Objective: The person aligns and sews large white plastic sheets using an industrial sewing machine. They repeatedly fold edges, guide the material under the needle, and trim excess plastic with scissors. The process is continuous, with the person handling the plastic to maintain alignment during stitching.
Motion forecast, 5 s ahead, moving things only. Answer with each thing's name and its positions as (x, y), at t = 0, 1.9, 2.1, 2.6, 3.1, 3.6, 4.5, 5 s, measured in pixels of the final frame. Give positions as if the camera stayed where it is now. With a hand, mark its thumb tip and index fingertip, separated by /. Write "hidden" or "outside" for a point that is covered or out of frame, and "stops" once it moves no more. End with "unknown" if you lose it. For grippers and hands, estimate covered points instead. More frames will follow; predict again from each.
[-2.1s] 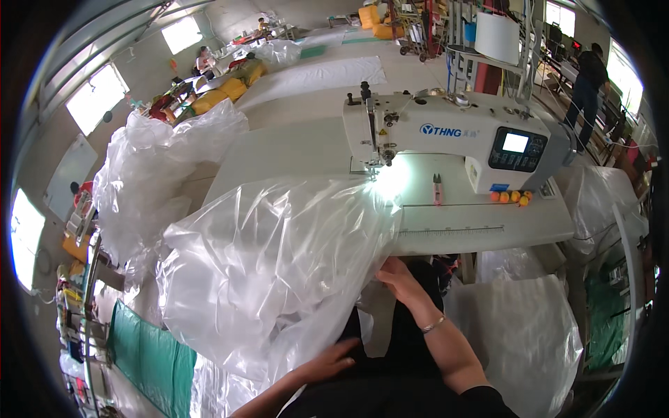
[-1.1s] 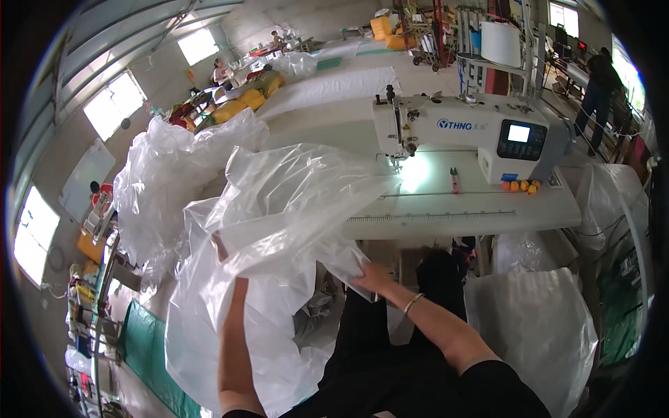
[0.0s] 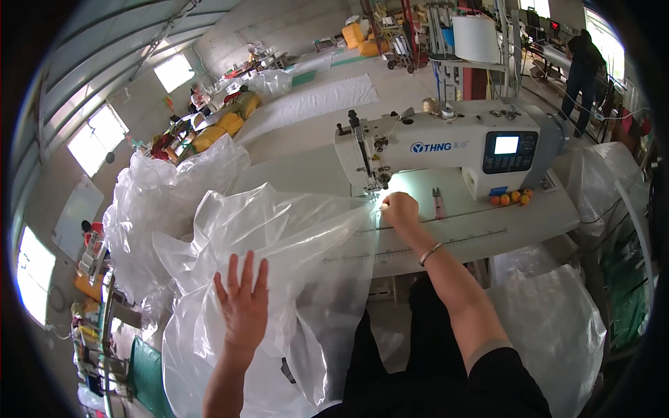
large translucent plastic sheet: (277, 282) (295, 290) (295, 289) (290, 286) (282, 285) (290, 284) (284, 289) (283, 289)
left hand: (265, 290)/(263, 263) (307, 246)/(311, 226) (339, 220)/(340, 217) (373, 216)/(371, 205) (371, 220)/(378, 209) (372, 215)/(375, 205) (373, 213)/(376, 209) (376, 219)/(378, 214)
right hand: (383, 206)/(385, 206) (378, 314)/(369, 318) (384, 318)/(375, 320) (402, 282)/(400, 284) (382, 203)/(390, 209) (384, 206)/(382, 205) (383, 218)/(382, 213) (396, 264)/(399, 260)

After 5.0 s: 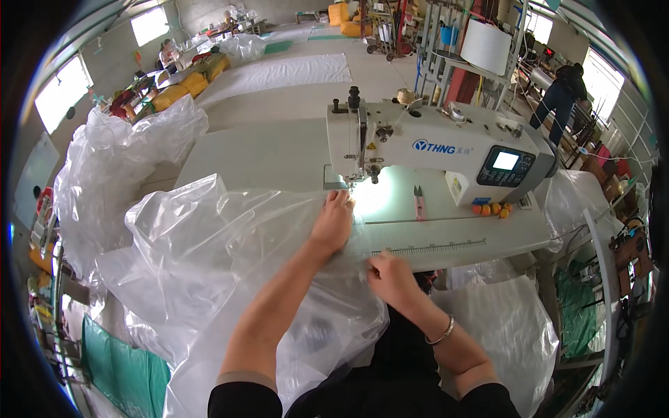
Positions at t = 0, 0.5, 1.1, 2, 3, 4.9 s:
large translucent plastic sheet: (240, 282) (241, 281) (240, 282) (244, 285) (243, 275) (256, 326)
left hand: (350, 210)/(351, 205) (343, 212)/(352, 201) (341, 205)/(348, 193) (351, 207)/(352, 203) (349, 212)/(342, 203) (338, 348)/(332, 328)
right hand: (369, 263)/(372, 259) (357, 210)/(361, 204) (358, 219)/(356, 215) (368, 244)/(373, 241) (351, 253)/(352, 249) (330, 372)/(328, 365)

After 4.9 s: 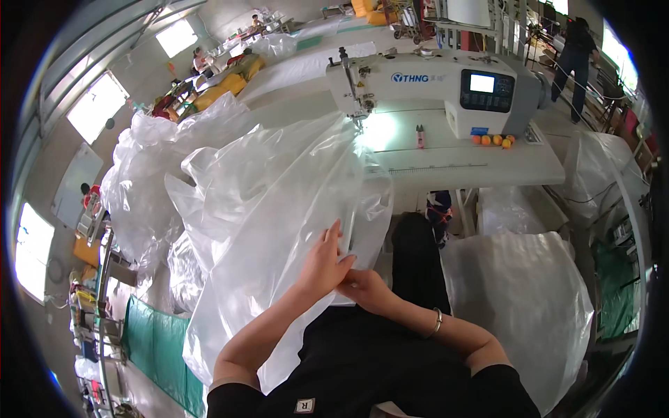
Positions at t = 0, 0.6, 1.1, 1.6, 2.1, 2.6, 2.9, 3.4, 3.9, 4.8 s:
large translucent plastic sheet: (277, 230) (278, 224) (271, 216) (276, 217) (276, 208) (284, 196) (282, 197) (272, 204) (278, 205) (299, 206)
left hand: (346, 255)/(341, 236) (347, 261)/(349, 258) (329, 248)/(330, 246) (358, 270)/(358, 266) (358, 254)/(360, 249) (345, 281)/(343, 260) (328, 307)/(313, 281) (249, 296)/(251, 296) (232, 303)/(237, 309) (369, 271)/(365, 246)
right hand: (340, 286)/(339, 280) (342, 295)/(354, 297) (352, 200)/(346, 209) (369, 179)/(377, 174) (371, 199)/(373, 188) (369, 188)/(371, 181) (364, 170)/(369, 168) (344, 200)/(349, 191) (326, 261)/(319, 259) (360, 296)/(365, 291)

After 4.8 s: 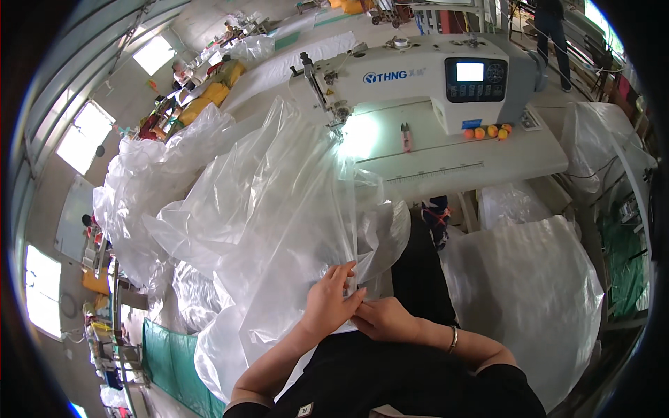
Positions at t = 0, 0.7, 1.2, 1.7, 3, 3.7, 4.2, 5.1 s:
large translucent plastic sheet: (280, 235) (271, 233) (266, 239) (255, 235) (262, 211) (269, 204) (263, 202) (252, 210)
left hand: (362, 294)/(355, 267) (347, 292)/(347, 269) (354, 283)/(355, 265) (325, 259)/(328, 253) (343, 234)/(345, 229) (348, 197)/(353, 182) (346, 185)/(349, 174) (347, 194)/(353, 177)
right hand: (354, 321)/(359, 315) (385, 267)/(381, 278) (364, 280)/(355, 265) (345, 210)/(337, 211) (349, 177)/(354, 169) (356, 213)/(358, 195) (350, 209)/(353, 195) (355, 194)/(355, 185)

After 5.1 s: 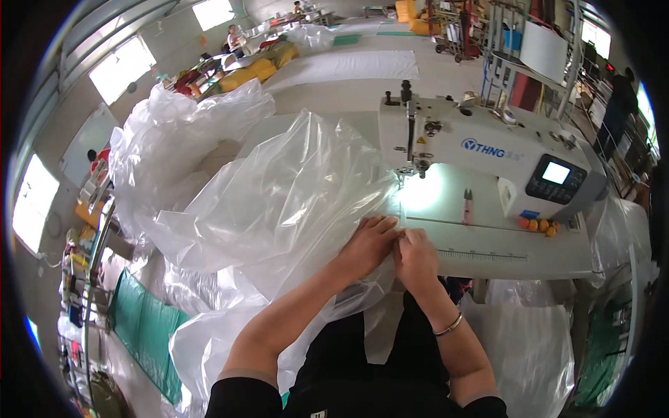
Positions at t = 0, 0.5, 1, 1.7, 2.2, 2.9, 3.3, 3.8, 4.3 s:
large translucent plastic sheet: (282, 230) (281, 227) (282, 234) (288, 237) (295, 230) (290, 231) (290, 230) (299, 239) (291, 254)
left hand: (389, 244)/(402, 229) (389, 218)/(398, 208) (397, 222)/(401, 207) (396, 229)/(399, 208) (391, 224)/(398, 207) (387, 201)/(394, 191) (387, 198)/(393, 188) (357, 168)/(365, 162) (261, 248)/(263, 232)
right hand: (399, 248)/(401, 239) (397, 224)/(399, 218) (379, 284)/(386, 277) (415, 280)/(424, 285) (400, 232)/(401, 225) (399, 218)/(399, 204) (399, 215)/(401, 198) (411, 205)/(415, 201) (415, 194)/(421, 196)

